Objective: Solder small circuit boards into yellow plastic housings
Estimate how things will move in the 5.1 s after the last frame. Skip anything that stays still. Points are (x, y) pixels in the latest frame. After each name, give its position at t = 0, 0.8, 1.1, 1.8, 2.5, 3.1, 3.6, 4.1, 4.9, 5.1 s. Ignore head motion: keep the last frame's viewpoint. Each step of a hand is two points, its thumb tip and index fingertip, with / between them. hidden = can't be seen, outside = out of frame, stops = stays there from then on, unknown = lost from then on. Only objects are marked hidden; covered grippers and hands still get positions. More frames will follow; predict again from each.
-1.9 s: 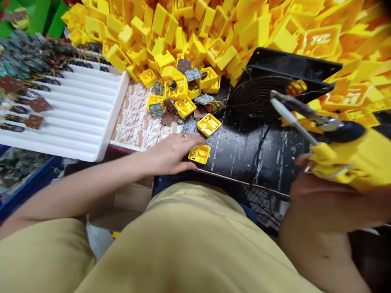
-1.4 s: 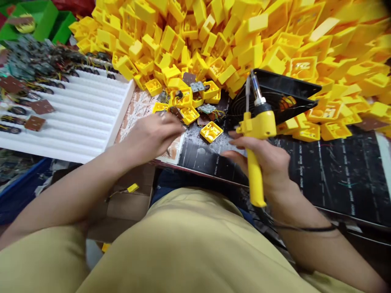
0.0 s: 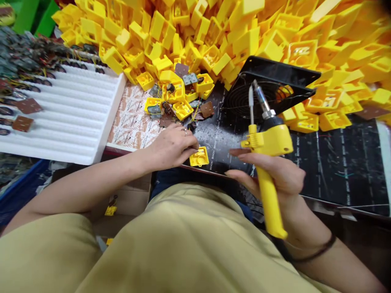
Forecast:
yellow soldering gun: (266, 151) hidden hidden (232, 177) (260, 160) (208, 102) (222, 109) (227, 61) (277, 37) (230, 115)
yellow plastic housing: (199, 156) (196, 151) (197, 150) (197, 151) (192, 153) (192, 153) (120, 194) hidden hidden hidden
yellow plastic housing: (182, 110) (182, 110) (182, 110) (182, 110) (182, 110) (182, 110) (186, 124) (192, 114) (184, 100) (184, 147)
yellow plastic housing: (204, 83) (204, 83) (204, 83) (204, 83) (204, 83) (206, 95) (207, 105) (207, 102) (195, 113) (192, 116)
small wired circuit board: hidden (197, 112) (197, 112) (197, 112) (197, 112) (199, 117) (200, 120) (205, 114) (219, 96) (209, 134)
left hand: (195, 148)/(193, 150) (186, 145)/(185, 145) (185, 146)/(185, 146) (186, 146)/(185, 146) (182, 141)/(178, 134) (158, 159)/(165, 157) (110, 191)/(124, 182) (192, 121)/(192, 110) (184, 104)/(189, 94) (185, 141)/(186, 139)

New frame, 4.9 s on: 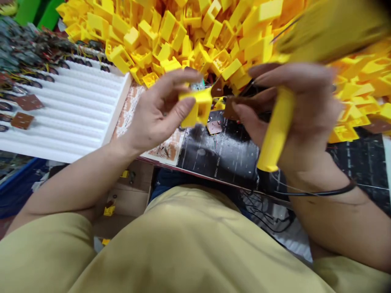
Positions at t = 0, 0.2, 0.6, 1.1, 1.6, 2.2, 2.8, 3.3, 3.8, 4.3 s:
yellow soldering gun: (305, 53) (241, 124) (249, 143) (258, 130) (271, 121) (264, 132) (274, 124) (243, 116) (244, 121) (293, 114)
yellow plastic housing: (195, 107) (189, 153) (190, 156) hidden hidden (196, 149) (200, 150) (188, 147) (200, 144) (228, 130)
yellow plastic housing: (203, 120) (200, 123) (200, 127) (202, 122) (202, 122) (202, 122) (202, 122) (202, 122) (202, 122) (207, 147)
small wired circuit board: (235, 108) (218, 144) (219, 146) (229, 147) (231, 143) (224, 142) (227, 140) (219, 141) hidden hidden
small wired circuit board: hidden hidden hidden hidden hidden hidden hidden (202, 122) (189, 106) (222, 110)
left hand: (196, 112)/(200, 101) (191, 148)/(192, 145) (200, 139)/(211, 130) (210, 158)/(214, 155) (215, 158)/(214, 151) (211, 134)/(216, 130) (212, 142)/(223, 134) (202, 131)/(202, 129) (205, 115)/(199, 114) (230, 116)/(220, 115)
right hand: (230, 124)/(244, 94) (221, 150)/(219, 138) (221, 160)/(226, 151) (227, 151)/(230, 139) (233, 146)/(236, 133) (231, 152)/(235, 140) (229, 146)/(237, 134) (213, 147)/(220, 132) (210, 151)/(216, 135) (239, 147)/(253, 129)

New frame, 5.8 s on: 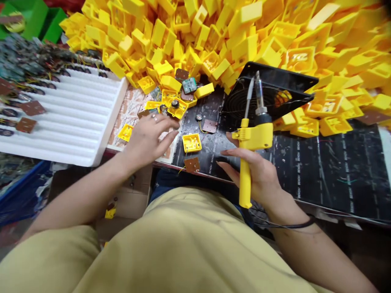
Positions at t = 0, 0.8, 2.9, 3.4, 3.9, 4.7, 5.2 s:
yellow soldering gun: (253, 142) (215, 138) (245, 189) (259, 188) (240, 188) hidden hidden
yellow plastic housing: (192, 143) (196, 155) (204, 156) (204, 156) (205, 156) (206, 157) (189, 165)
small wired circuit board: (192, 165) (177, 157) hidden hidden hidden hidden hidden
left hand: (177, 136)/(181, 136) (184, 152)/(188, 150) (194, 154)/(191, 155) (194, 154)/(191, 155) (194, 153)/(192, 154) (194, 153)/(192, 150) (185, 172)/(193, 157)
right hand: (222, 166)/(227, 152) (201, 164)/(197, 150) (241, 196)/(253, 199) (264, 199)/(264, 199) (242, 197)/(249, 199) unknown

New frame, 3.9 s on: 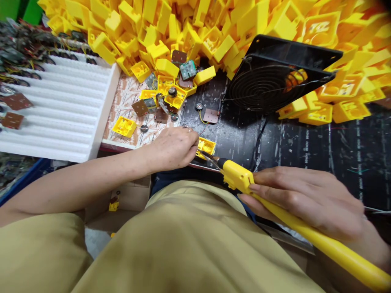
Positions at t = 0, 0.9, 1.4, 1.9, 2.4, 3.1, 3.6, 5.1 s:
yellow soldering gun: (244, 182) hidden hidden (289, 141) (265, 133) (219, 123) (232, 133) (255, 174)
yellow plastic housing: (205, 148) (206, 149) (189, 158) (131, 179) stops
yellow plastic housing: (174, 95) (174, 95) (174, 95) (174, 95) (188, 120) (196, 150) (203, 151) (202, 150)
small wired circuit board: hidden hidden hidden hidden (176, 128) (174, 141) (182, 148) (182, 148)
left hand: (194, 146)/(191, 147) (194, 145)/(192, 142) (184, 166)/(193, 150) (165, 102)/(167, 98) (184, 112)/(181, 115) (170, 129)/(168, 134) (175, 135)/(168, 135) (191, 144)/(190, 145)

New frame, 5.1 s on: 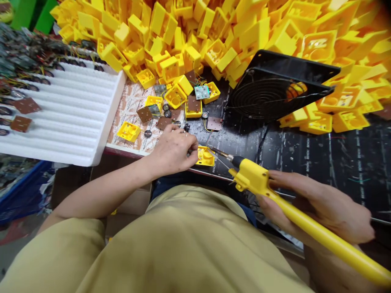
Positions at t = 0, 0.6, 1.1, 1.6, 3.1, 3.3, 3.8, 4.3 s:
yellow soldering gun: (258, 182) (251, 183) (248, 182) hidden (348, 147) (269, 149) (249, 141) (301, 148)
yellow plastic housing: (205, 156) (206, 156) (206, 156) (206, 154) (191, 160) stops
yellow plastic housing: hidden hidden hidden hidden (265, 139) (226, 146) (216, 151) (215, 154)
small wired circuit board: (214, 124) (214, 124) (214, 124) (214, 124) (204, 105) (187, 145) hidden hidden
left hand: (193, 150)/(192, 151) (195, 151)/(193, 152) (195, 151)/(193, 152) (196, 149)/(191, 151) (209, 82)/(216, 91) (203, 134)/(204, 136) (201, 145)/(202, 146) (203, 141)/(201, 144)
right hand: (255, 193)/(267, 169) (250, 194)/(256, 195) (253, 192)/(262, 193) unknown

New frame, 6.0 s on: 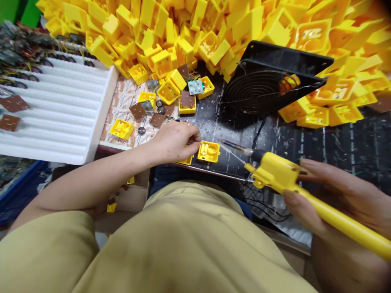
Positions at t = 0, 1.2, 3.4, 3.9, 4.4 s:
yellow soldering gun: (281, 177) (261, 178) hidden hidden (172, 93)
yellow plastic housing: (185, 159) (185, 159) (185, 159) (114, 87) (92, 135)
yellow plastic housing: (209, 151) (209, 151) (209, 153) (97, 9) (51, 90)
left hand: (196, 143)/(195, 144) (199, 143)/(196, 145) (197, 170)/(206, 143) (62, 33)/(111, 49) (17, 106)/(81, 109)
right hand: (278, 189)/(300, 165) (267, 188)/(267, 188) unknown

